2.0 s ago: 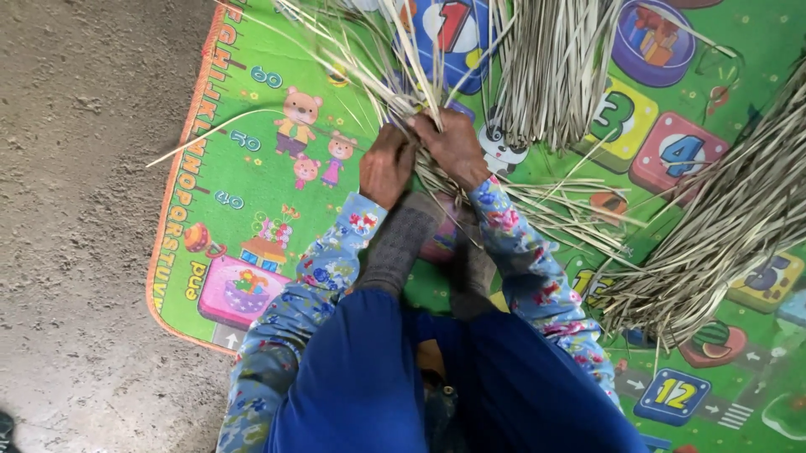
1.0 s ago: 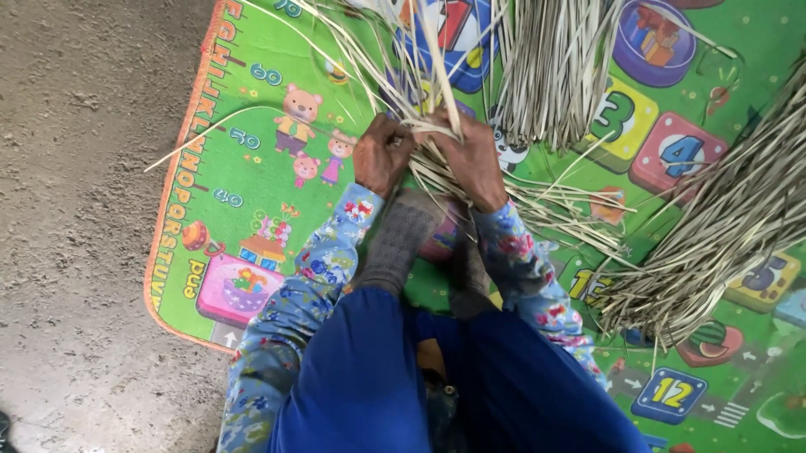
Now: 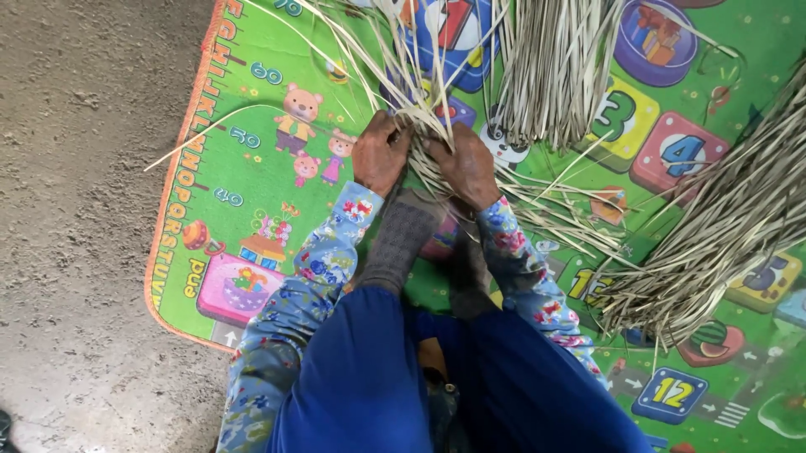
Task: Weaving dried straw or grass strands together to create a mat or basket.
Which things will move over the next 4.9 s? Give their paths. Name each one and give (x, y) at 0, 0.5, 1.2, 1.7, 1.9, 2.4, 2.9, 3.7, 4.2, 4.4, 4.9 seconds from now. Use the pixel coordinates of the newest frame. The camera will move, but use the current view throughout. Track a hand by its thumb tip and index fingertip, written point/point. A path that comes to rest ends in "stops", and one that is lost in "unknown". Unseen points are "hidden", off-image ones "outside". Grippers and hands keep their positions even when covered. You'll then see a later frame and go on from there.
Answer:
partly woven bunch of straw strands: (419, 136) (419, 135) (416, 117) (414, 119) (416, 123) (422, 139) (420, 135) (413, 125) (419, 135) stops
right hand: (423, 142)/(441, 139) (428, 152)/(436, 141) (394, 136)/(402, 120) (416, 122)/(421, 113) (408, 118)/(414, 107) (438, 137)/(439, 138) (421, 139)/(446, 133) (404, 131)/(413, 101) (435, 140)/(440, 119) (413, 180)/(442, 129) (409, 156)/(428, 131)

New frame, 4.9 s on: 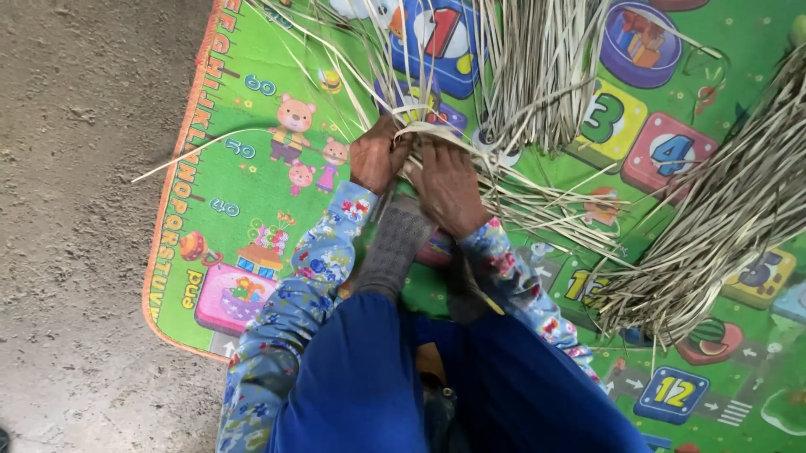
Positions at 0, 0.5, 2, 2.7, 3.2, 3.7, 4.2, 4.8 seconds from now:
partly woven bunch of straw strands: (414, 138) (404, 143) (420, 157) (412, 145) (418, 158) (411, 150) (411, 140) (403, 149)
left hand: (414, 137)/(398, 141) (372, 85)/(369, 72) (402, 143)/(389, 143) (473, 183)/(471, 148) (473, 215)/(481, 211) (465, 201)/(469, 193) (439, 149)/(460, 135) (384, 148)/(379, 146)
right hand: (402, 161)/(420, 136) (427, 173)/(430, 137) (490, 160)/(497, 161) (524, 131)/(526, 125) (488, 150)/(488, 141) (484, 147)/(484, 140) (453, 151)/(450, 147) (415, 135)/(417, 134)

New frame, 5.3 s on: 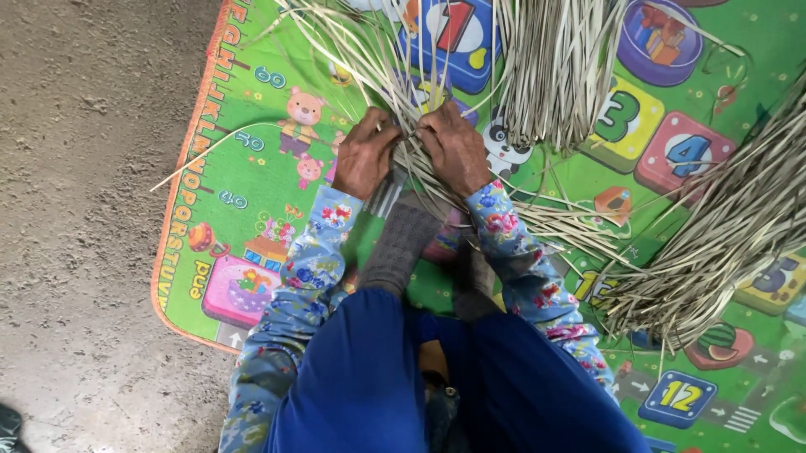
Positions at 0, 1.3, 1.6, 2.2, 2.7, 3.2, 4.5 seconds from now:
right hand: (418, 132)/(422, 130) (420, 156)/(411, 108) (409, 140)/(393, 120) (402, 140)/(397, 135) (410, 137)/(404, 130) (411, 151)/(408, 148) (424, 158)/(410, 144)

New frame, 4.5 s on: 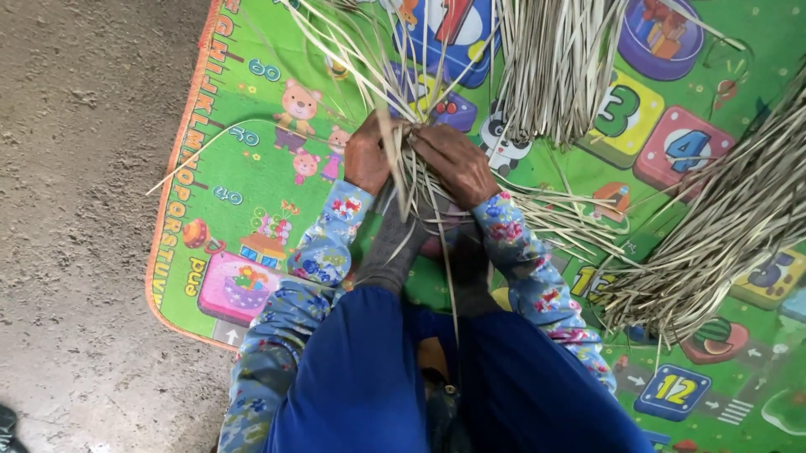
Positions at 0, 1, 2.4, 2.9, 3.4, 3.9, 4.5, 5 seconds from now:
partly woven bunch of straw strands: (408, 143) (412, 151) (414, 143) (409, 143) (412, 139) (417, 137) (422, 135) (421, 132)
left hand: (404, 129)/(406, 124) (414, 140)/(407, 136) (425, 130)/(414, 125) (293, 1)/(294, 31) (393, 132)/(376, 162) (391, 72)/(348, 38) (406, 127)/(400, 117) (402, 122)/(398, 118)
right hand: (422, 155)/(409, 141) (425, 120)/(427, 126) (407, 177)/(429, 165) (414, 171)/(433, 155) (412, 168)/(429, 162) (403, 167)/(439, 161) (493, 126)/(495, 110) (486, 126)/(489, 122)

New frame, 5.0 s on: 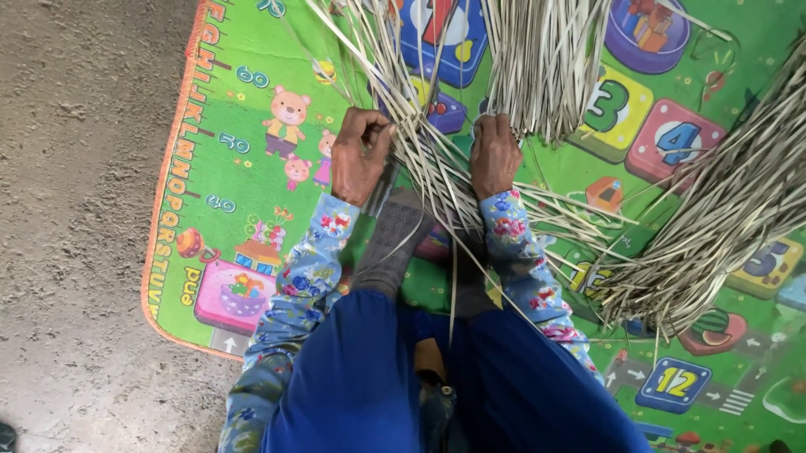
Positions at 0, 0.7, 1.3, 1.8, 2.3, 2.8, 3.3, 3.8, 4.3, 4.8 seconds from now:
left hand: (392, 126)/(388, 123) (377, 116)/(383, 116) (385, 129)/(384, 127) (397, 124)/(393, 118) (391, 123)/(394, 126) (394, 130)/(396, 125) (396, 130)/(397, 126) (396, 131)/(396, 126) (393, 124)/(392, 126) (397, 130)/(394, 132)
right hand: (477, 128)/(479, 123) (435, 124)/(434, 120) (410, 122)/(415, 120) (410, 118)/(412, 117) (406, 133)/(391, 111) (399, 122)/(390, 108) (405, 120)/(392, 118) (409, 123)/(397, 93) (410, 138)/(399, 134) (393, 132)/(380, 124)

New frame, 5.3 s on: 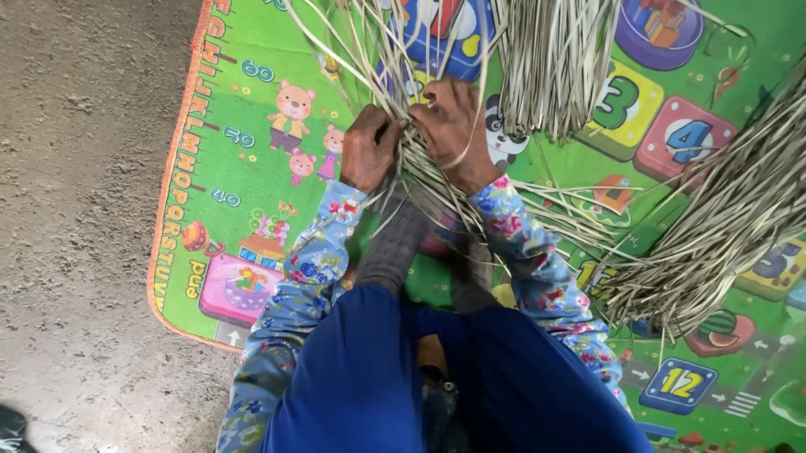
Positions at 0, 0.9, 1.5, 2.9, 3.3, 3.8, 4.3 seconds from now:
left hand: (403, 123)/(390, 133) (409, 135)/(396, 121) (414, 116)/(410, 122) (397, 111)/(344, 95) (360, 105)/(355, 117) (417, 122)/(399, 113) (422, 117)/(393, 129)
right hand: (412, 118)/(413, 110) (392, 167)/(435, 158) (398, 173)/(440, 112) (423, 173)/(432, 131) (430, 162)/(442, 125) (445, 174)/(445, 153) (536, 215)/(536, 207)

